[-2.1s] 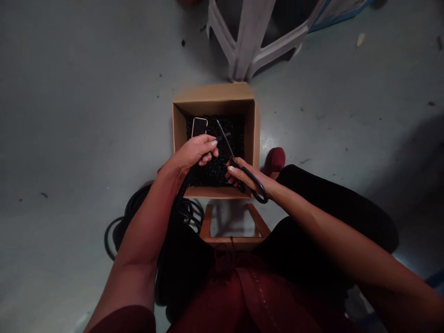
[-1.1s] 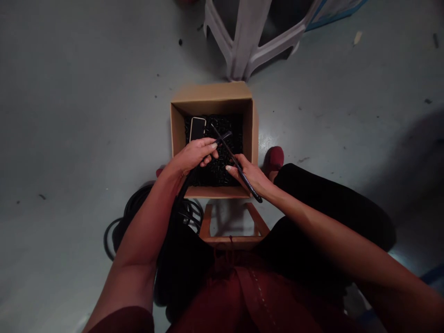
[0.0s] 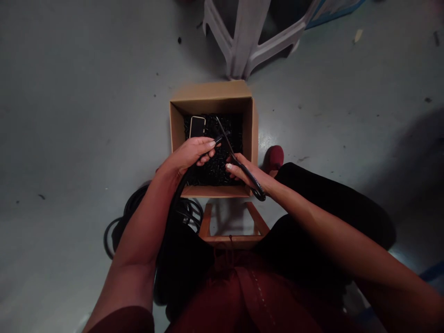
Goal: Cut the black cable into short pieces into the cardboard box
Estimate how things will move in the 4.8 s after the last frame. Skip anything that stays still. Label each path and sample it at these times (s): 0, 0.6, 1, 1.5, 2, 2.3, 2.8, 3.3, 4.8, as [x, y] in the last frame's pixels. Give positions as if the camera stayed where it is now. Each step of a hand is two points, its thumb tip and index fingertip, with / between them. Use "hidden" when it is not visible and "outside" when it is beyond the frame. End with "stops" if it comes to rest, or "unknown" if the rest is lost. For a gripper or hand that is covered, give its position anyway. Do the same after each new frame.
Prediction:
large black-handled scissors: [234, 158] [236, 158] [235, 160] [237, 162] [248, 135] [252, 126] [277, 88] [239, 101] [215, 148]
long black cable: [183, 183] [182, 185] [182, 184] [182, 186] [191, 185] [198, 185] [201, 180] [168, 191] [160, 185]
left hand: [218, 144]/[217, 151] [216, 146]/[216, 152] [215, 148]/[215, 154] [214, 149]/[213, 157] [228, 151]/[228, 159] [230, 155]/[236, 143] [228, 155]/[234, 147] [200, 142]/[206, 135] [192, 129]/[200, 127]
right hand: [226, 165]/[226, 162] [229, 167]/[233, 168] [231, 170]/[234, 171] [230, 167]/[234, 170] [233, 140]/[238, 141] [235, 135]/[244, 129] [250, 105]/[261, 94] [218, 118]/[228, 107] [204, 152]/[204, 149]

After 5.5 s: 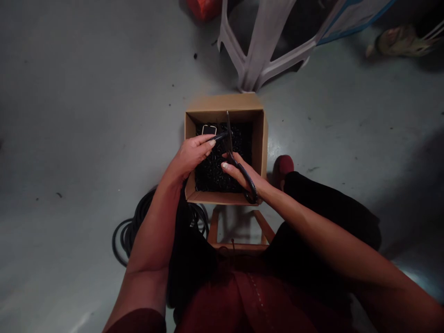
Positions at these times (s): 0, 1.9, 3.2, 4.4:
large black-handled scissors: [232, 159] [240, 168] [243, 156] [237, 161]
long black cable: [182, 191] [189, 201] [186, 195] [172, 195]
left hand: [216, 142]/[220, 139] [228, 153]/[230, 154] [226, 166]/[229, 167] [201, 155]/[205, 153]
right hand: [221, 165]/[222, 157] [233, 175]/[235, 178] [232, 165]/[234, 160] [226, 169]/[230, 165]

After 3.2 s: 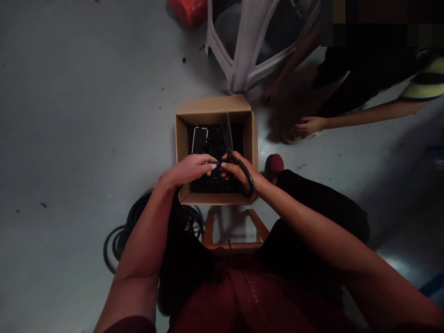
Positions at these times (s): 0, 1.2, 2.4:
large black-handled scissors: [232, 155] [226, 161] [218, 168]
long black cable: [176, 196] [162, 197] [169, 192]
left hand: [215, 166]/[219, 167] [190, 156]/[194, 154] [197, 154]/[200, 155]
right hand: [221, 165]/[224, 159] [216, 169]/[220, 165] [210, 176]/[213, 173]

